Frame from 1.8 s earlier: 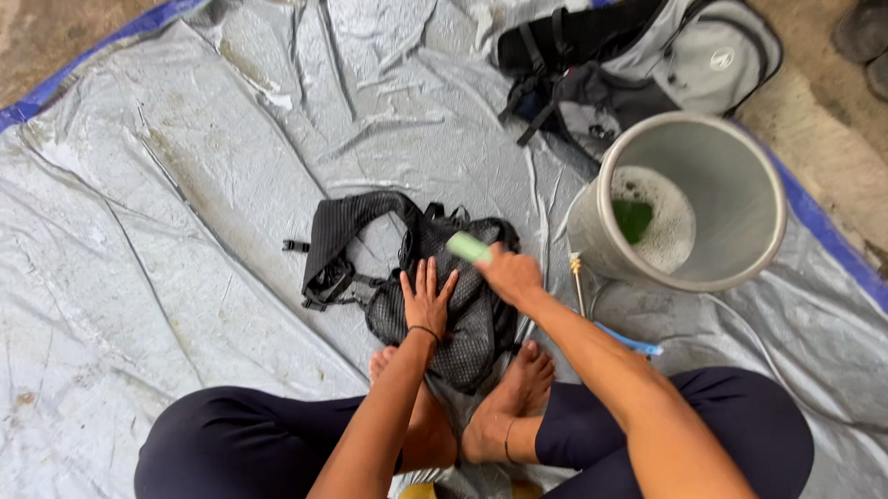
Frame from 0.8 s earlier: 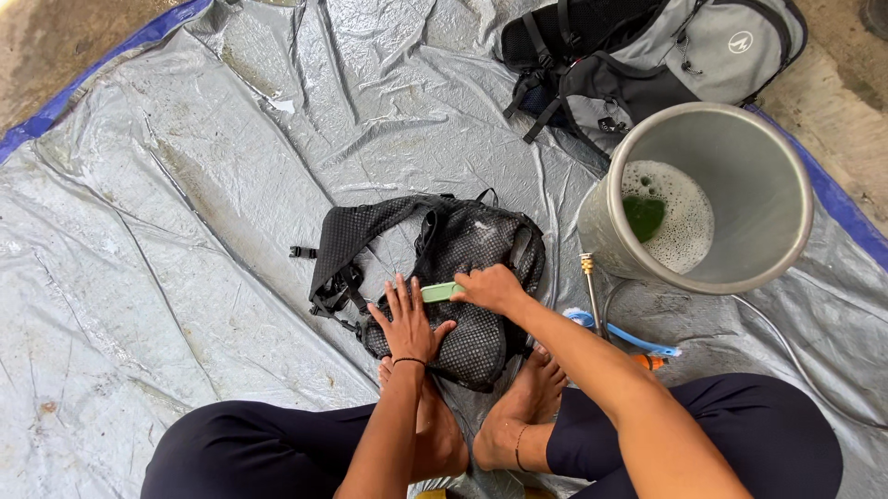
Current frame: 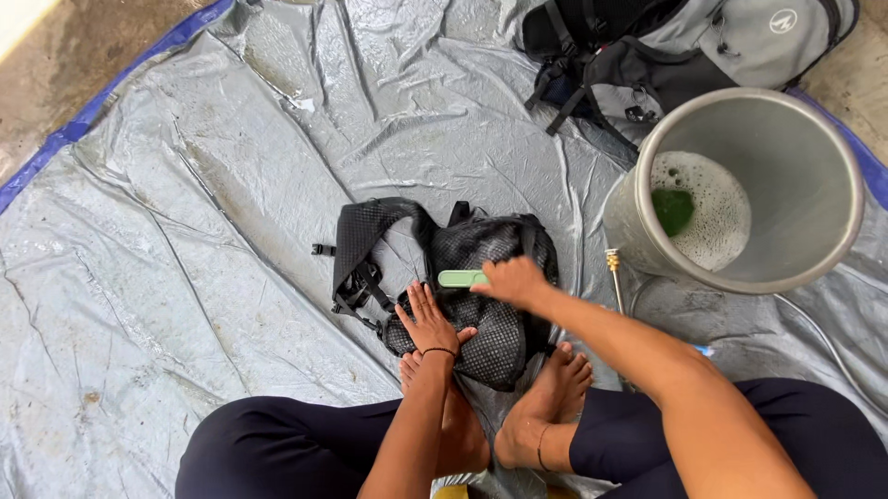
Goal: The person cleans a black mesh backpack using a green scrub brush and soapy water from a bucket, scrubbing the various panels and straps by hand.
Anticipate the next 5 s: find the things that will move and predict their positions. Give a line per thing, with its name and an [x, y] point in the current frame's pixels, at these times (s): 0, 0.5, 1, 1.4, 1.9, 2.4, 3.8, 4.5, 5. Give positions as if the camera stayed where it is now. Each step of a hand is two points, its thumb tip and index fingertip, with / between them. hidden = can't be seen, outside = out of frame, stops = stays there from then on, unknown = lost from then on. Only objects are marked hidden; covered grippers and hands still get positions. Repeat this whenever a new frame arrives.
black mesh backpack: [455, 284] [462, 286] [463, 281] [466, 279] [472, 279] [505, 258] [499, 260] [507, 252] [507, 264]
green scrub brush: [465, 279] [486, 262] [508, 261] [496, 265] [471, 293] [523, 230] [704, 220] [716, 159] [515, 257]
left hand: [475, 333]/[427, 287] [476, 334]/[429, 287] [480, 331]/[428, 285] [452, 295]/[419, 273] [391, 280]/[392, 271] [451, 274]/[443, 278] [335, 245]/[321, 216] [496, 320]/[482, 269] [518, 318]/[467, 279]
right hand: [472, 282]/[497, 267] [492, 271]/[518, 258] [507, 282]/[536, 264] [498, 281]/[527, 268] [477, 293]/[507, 280] [521, 239]/[555, 238] [746, 242]/[737, 242] [767, 150]/[754, 174] [547, 264]/[539, 261]

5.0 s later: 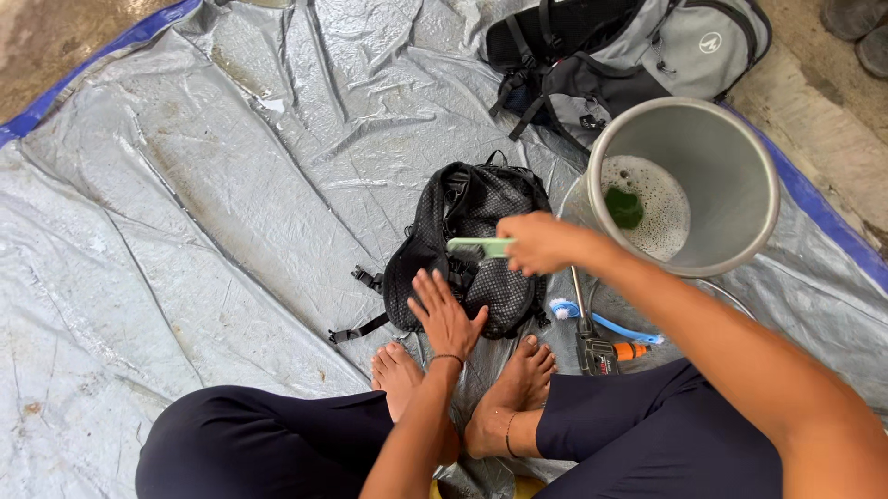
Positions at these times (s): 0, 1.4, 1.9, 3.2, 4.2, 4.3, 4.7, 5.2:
green scrub brush: [481, 247] [433, 264] [419, 272] [421, 301] [424, 307] [425, 283] [432, 253] [421, 256]
left hand: [485, 310]/[437, 273] [479, 339]/[433, 310] [480, 340]/[433, 311] [478, 341]/[431, 315] [505, 356]/[453, 327] stops
right hand: [511, 253]/[504, 251] [433, 268]/[453, 254] [424, 273]/[443, 261] [428, 291]/[450, 274] [425, 307]/[448, 282] [423, 288]/[451, 270] [429, 259]/[462, 251] [421, 260]/[454, 253]

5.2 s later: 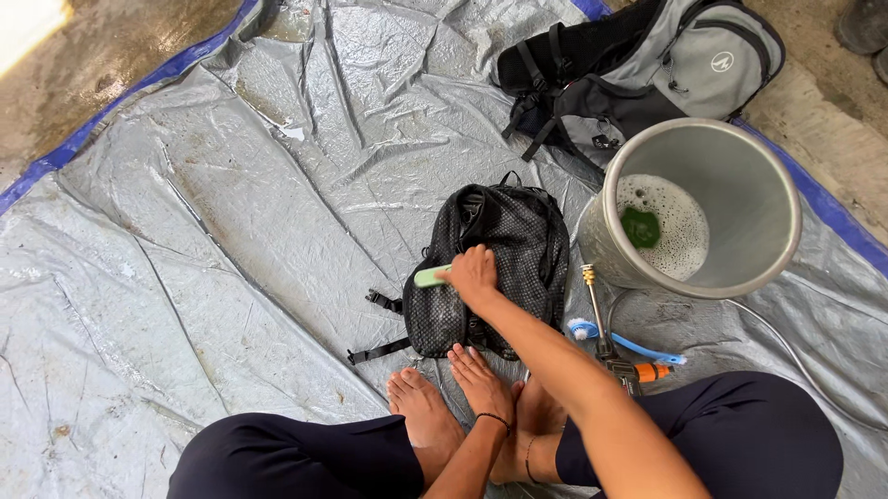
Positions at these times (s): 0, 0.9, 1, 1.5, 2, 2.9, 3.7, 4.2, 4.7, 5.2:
green scrub brush: [433, 276] [441, 277] [440, 323] [453, 345] [545, 211] [638, 205] [442, 313] [437, 285] [437, 261] [413, 302]
left hand: [519, 380]/[469, 348] [518, 382]/[468, 347] [518, 383]/[468, 348] [518, 382]/[468, 348] [515, 372]/[466, 340] [489, 354]/[455, 324] [494, 356]/[455, 327] [494, 363]/[456, 331] [495, 362]/[456, 330] [492, 367]/[462, 342]
right hand: [433, 280]/[465, 272] [444, 283]/[471, 269] [446, 320]/[471, 298] [449, 334]/[474, 310] [543, 203]/[602, 207] [639, 196]/[714, 206] [455, 306]/[464, 292] [444, 292]/[461, 277] [450, 272]/[463, 265] [423, 308]/[439, 294]

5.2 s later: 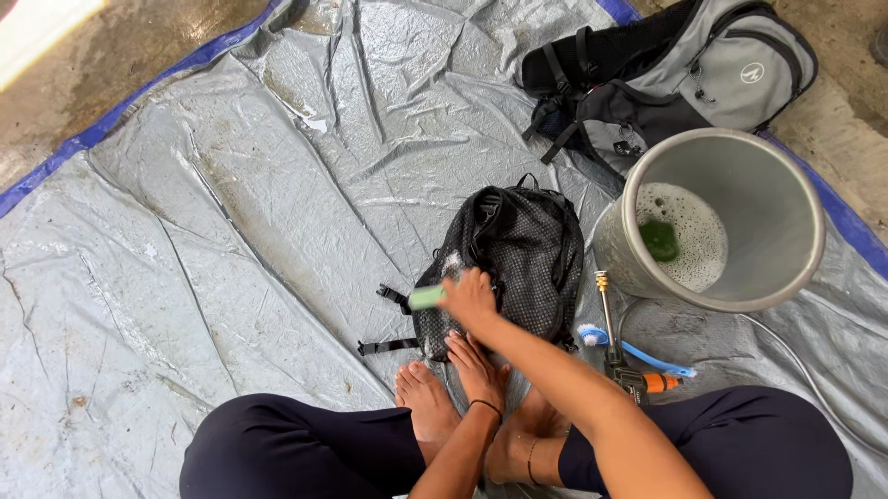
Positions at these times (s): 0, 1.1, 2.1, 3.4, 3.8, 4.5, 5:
black mesh backpack: [502, 269] [505, 275] [507, 279] [519, 296] [515, 301] [513, 304] [557, 219]
green scrub brush: [429, 297] [474, 257] [471, 226] [697, 213] [703, 226] [690, 224] [686, 221]
left hand: [503, 367]/[474, 340] [527, 381]/[483, 340] [505, 362]/[460, 322] [564, 369]/[554, 352] [448, 227]/[443, 251] [474, 246]/[482, 246] [595, 175]/[601, 160]
right hand: [439, 303]/[455, 290] [473, 274]/[496, 255] [470, 248]/[491, 244] [695, 226]/[712, 255] [703, 234]/[716, 256] [693, 234]/[705, 256] [686, 229]/[709, 257]

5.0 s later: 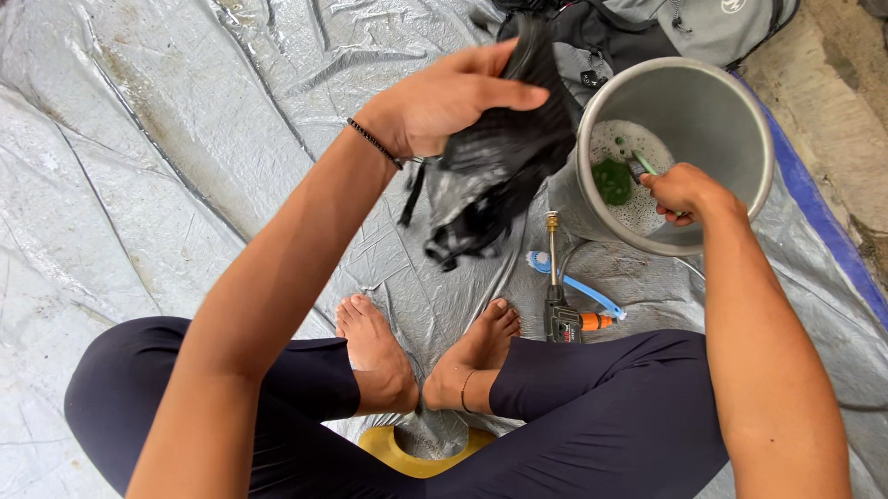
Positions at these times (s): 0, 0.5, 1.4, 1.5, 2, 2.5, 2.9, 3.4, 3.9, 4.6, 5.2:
black mesh backpack: [497, 152] [426, 120] [429, 161] [432, 177] [419, 187] [416, 185] [405, 177] [411, 173] [413, 182] stops
green scrub brush: [642, 166] [639, 174] [612, 177] [610, 175] [606, 178] [611, 182] [613, 196] [614, 140] [504, 224] [487, 222] [429, 272]
left hand: [541, 102]/[550, 84] [423, 201]/[400, 187] [463, 275]/[455, 284] [485, 294]/[470, 302] [376, 257]/[363, 272] [441, 286]/[454, 252] [439, 278]/[441, 232] [474, 269]/[473, 238] [436, 306]/[436, 279] [419, 270]/[413, 268] [402, 264]/[397, 266]
right hand: [640, 176]/[658, 205] [637, 180]/[653, 208] [610, 186]/[636, 212] [606, 186]/[635, 209] [600, 189]/[631, 199] [620, 194]/[635, 197] [611, 201]/[628, 213] [632, 145]/[656, 185] [515, 236]/[531, 226] [485, 242]/[507, 240] [434, 287]/[459, 277]

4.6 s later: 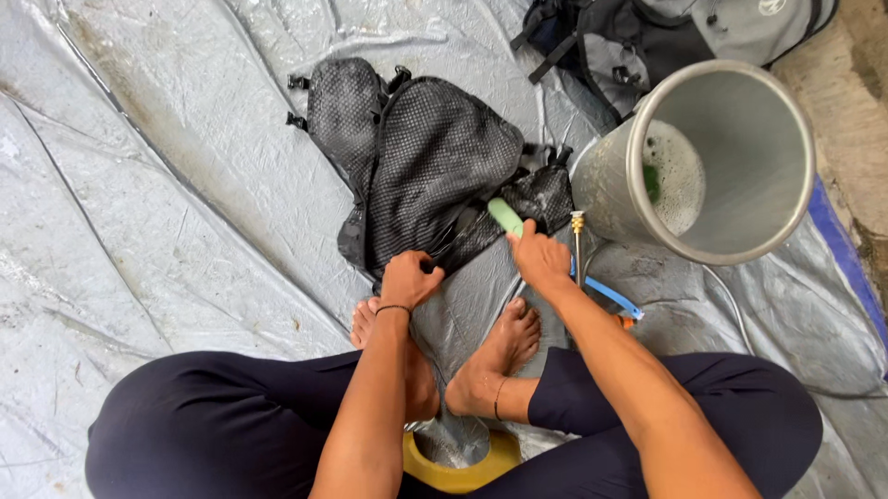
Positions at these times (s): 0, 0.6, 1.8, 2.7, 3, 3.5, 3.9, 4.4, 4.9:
green scrub brush: [506, 219] [445, 272] [443, 273] [443, 264] [511, 217] [511, 227] [513, 224] [511, 234] [516, 236]
left hand: [434, 270]/[428, 267] [418, 264]/[412, 265] [420, 264]/[414, 268] [417, 265]/[415, 271] [417, 265]/[412, 267] [416, 264]/[412, 267] [415, 263]/[415, 268] [417, 265]/[414, 267] [416, 248]/[411, 264]
right hand: [505, 240]/[526, 238] [451, 287]/[476, 276] [444, 290]/[471, 292] [447, 280]/[457, 297] [496, 238]/[512, 258] [495, 249]/[507, 265] [502, 244]/[524, 259] [499, 257]/[517, 272] [499, 256]/[519, 270]

